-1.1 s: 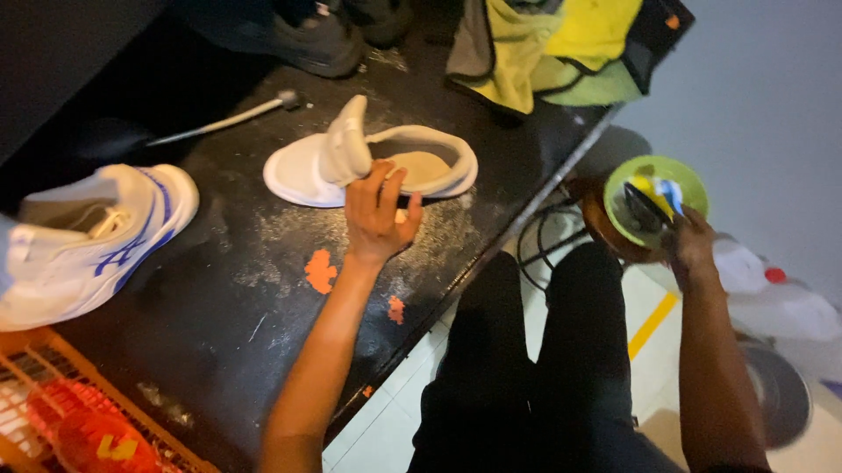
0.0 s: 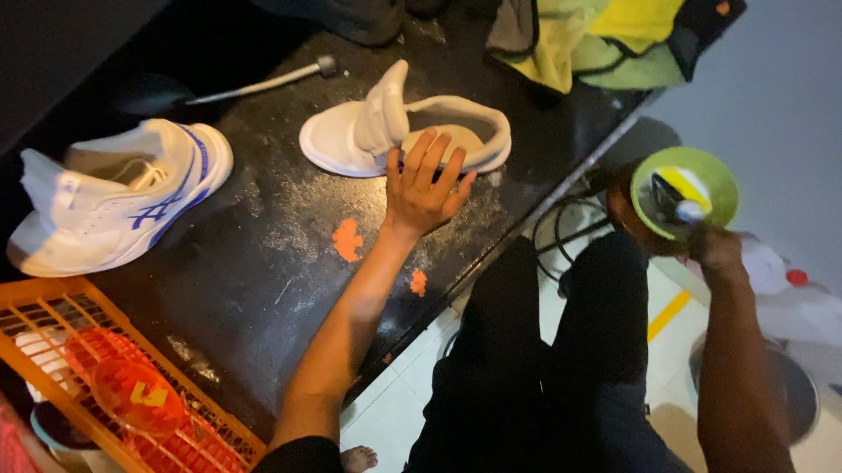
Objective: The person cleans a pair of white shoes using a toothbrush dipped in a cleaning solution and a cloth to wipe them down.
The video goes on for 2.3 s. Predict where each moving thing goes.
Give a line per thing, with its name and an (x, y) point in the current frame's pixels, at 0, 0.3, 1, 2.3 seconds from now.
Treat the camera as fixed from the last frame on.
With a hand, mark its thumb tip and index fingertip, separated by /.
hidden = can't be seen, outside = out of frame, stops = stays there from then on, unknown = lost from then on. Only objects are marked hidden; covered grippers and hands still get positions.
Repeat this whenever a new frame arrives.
blue and white brush: (689, 213) (697, 186) (521, 135) (486, 170)
left hand: (472, 170)/(461, 152) (499, 174)/(469, 148) (467, 174)/(453, 151) (445, 164)/(424, 166)
right hand: (693, 227)/(704, 231) (700, 198)/(696, 207) (524, 149)/(537, 172) (488, 184)/(496, 209)

